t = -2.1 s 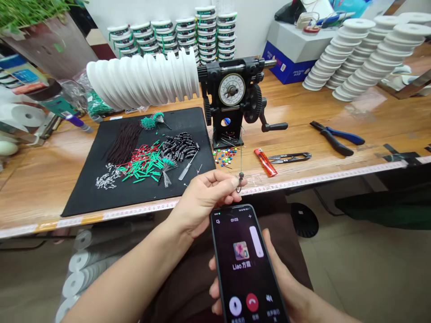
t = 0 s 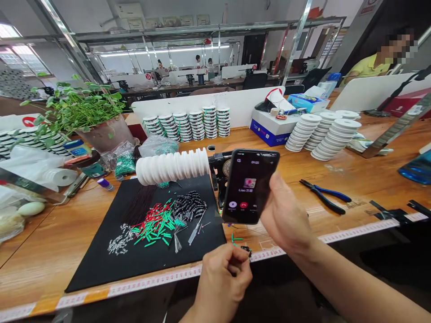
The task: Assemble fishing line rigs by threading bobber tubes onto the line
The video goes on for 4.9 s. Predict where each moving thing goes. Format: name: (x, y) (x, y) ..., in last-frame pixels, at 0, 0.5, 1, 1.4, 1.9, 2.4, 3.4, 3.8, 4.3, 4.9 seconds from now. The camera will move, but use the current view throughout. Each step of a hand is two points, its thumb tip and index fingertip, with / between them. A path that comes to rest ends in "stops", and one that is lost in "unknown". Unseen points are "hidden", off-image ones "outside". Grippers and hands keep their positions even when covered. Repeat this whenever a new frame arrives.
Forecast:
black smartphone: (249, 187) (216, 200) (213, 199) (213, 194) (214, 189) stops
fishing line rig with green tubes: (246, 249) (237, 244) (235, 243) (242, 245) (247, 250) (254, 250) (253, 247) (248, 244) (258, 245) (261, 245)
black thread snips: (291, 217) (291, 217) (291, 217) (291, 217) (291, 217) (291, 217) (291, 217) (291, 217) (292, 209) (313, 290)
left hand: (245, 261)/(249, 268) (240, 262)/(245, 270) (240, 263)/(243, 269) (240, 262)/(247, 268) (250, 256)/(244, 258) (258, 256)/(247, 258) (253, 257)/(251, 259) (246, 252)/(247, 258) (259, 254)/(256, 259) (260, 254)/(264, 260)
right hand: (270, 170)/(250, 165) (233, 185)/(219, 182) (228, 189)/(217, 181) (227, 181)/(221, 175) (267, 225)/(260, 225) (258, 252)/(254, 245) (280, 262)/(278, 266) (287, 263)/(285, 256) (306, 213)/(293, 208) (309, 275)/(336, 322)

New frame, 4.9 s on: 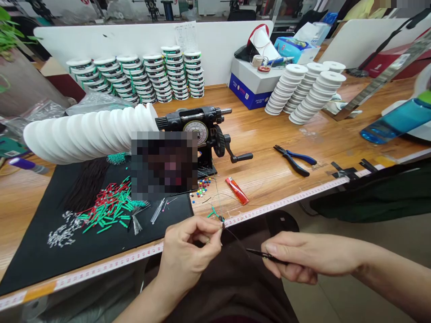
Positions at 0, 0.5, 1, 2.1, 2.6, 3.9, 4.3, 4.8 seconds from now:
black thread snips: (266, 256) (265, 204) (264, 173) (270, 172) stops
red lighter: (236, 190) (236, 190) (236, 190) (247, 257) (250, 258) (246, 252) (262, 270) (261, 280)
right hand: (263, 247)/(281, 278) (253, 262)/(286, 288) (260, 179)/(263, 174) (250, 245)/(241, 274) (246, 239)/(248, 275) (246, 236)/(248, 272) (245, 254)/(247, 242) (245, 253)/(245, 247)

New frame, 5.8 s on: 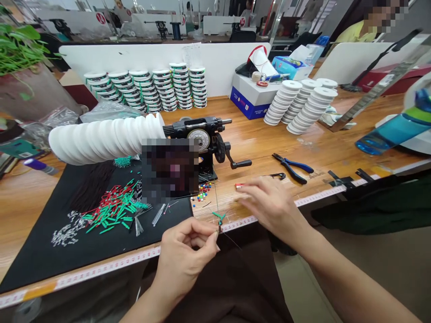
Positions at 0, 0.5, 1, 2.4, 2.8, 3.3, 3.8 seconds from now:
fishing line rig with green tubes: (220, 225) (215, 227) (199, 230) (206, 232) (205, 232) (204, 234) (210, 231)
red lighter: (241, 187) (250, 189) stops
left hand: (219, 234)/(218, 238) (215, 237)/(215, 240) (193, 240)/(194, 243) (205, 242)/(201, 246) (208, 240)/(204, 242) (203, 242)/(203, 248) (206, 240)/(207, 245)
right hand: (240, 200)/(237, 195) (221, 246)/(217, 249) (201, 243)/(206, 242) (211, 240)/(211, 250) (211, 239)/(209, 250) (207, 239)/(198, 236) (217, 224)/(212, 234)

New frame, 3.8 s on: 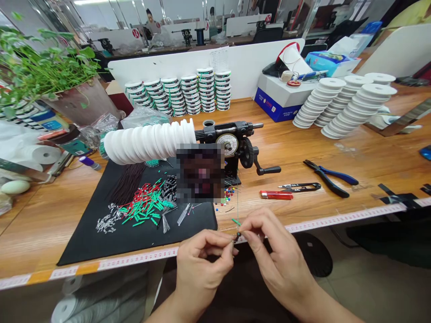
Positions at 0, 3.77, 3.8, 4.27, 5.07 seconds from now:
fishing line rig with green tubes: (238, 236) (254, 254) (253, 255) (245, 259) (247, 256)
thin silver needle tool: (183, 214) (183, 214) (183, 214) (181, 215) (238, 264)
left hand: (233, 244)/(234, 249) (204, 240)/(206, 242) (197, 234)/(199, 236) (187, 207)/(184, 211) (219, 268)/(239, 267)
right hand: (246, 229)/(241, 239) (254, 274)/(252, 276) (254, 273)/(251, 277) (252, 273)/(248, 277) (248, 260)/(250, 266)

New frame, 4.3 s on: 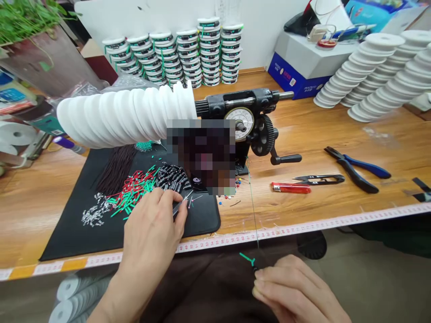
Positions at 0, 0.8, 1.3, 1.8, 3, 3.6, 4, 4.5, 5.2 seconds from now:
fishing line rig with green tubes: (254, 266) (258, 265) (256, 262) (251, 262) (244, 278) (249, 290) (250, 289) stops
thin silver needle tool: (177, 208) (247, 271) (244, 271) (243, 276) hidden hidden hidden hidden hidden
left hand: (183, 201)/(180, 204) (223, 277)/(248, 279) (219, 276)/(242, 278) (238, 281)/(259, 270) (248, 296)/(263, 316) (255, 310)/(266, 315) (256, 312)/(266, 313) (256, 308)/(269, 315) (254, 308)/(268, 319)
right hand: (262, 284)/(258, 290) (259, 270)/(261, 277) (256, 268)/(259, 275) (252, 278)/(247, 283) (255, 291)/(264, 305) (259, 301)/(267, 316) (258, 300)/(266, 305) (262, 300)/(269, 314) (261, 297)/(269, 317)

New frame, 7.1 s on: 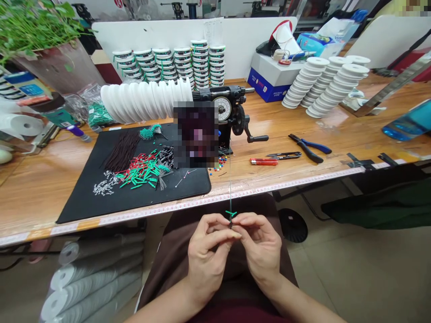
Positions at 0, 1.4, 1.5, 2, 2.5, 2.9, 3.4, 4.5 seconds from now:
left hand: (234, 236)/(241, 237) (219, 226)/(232, 225) (221, 227)/(234, 226) (223, 228)/(232, 227) (224, 231)/(232, 233) (226, 229)/(231, 231) (227, 230)/(234, 232) (229, 228)/(235, 230)
right hand: (235, 227)/(241, 228) (228, 216)/(227, 215) (232, 213)/(229, 214) (227, 212)/(226, 215) (234, 211)/(227, 214) (238, 235)/(232, 225) (238, 220)/(234, 225) (242, 219)/(239, 222)

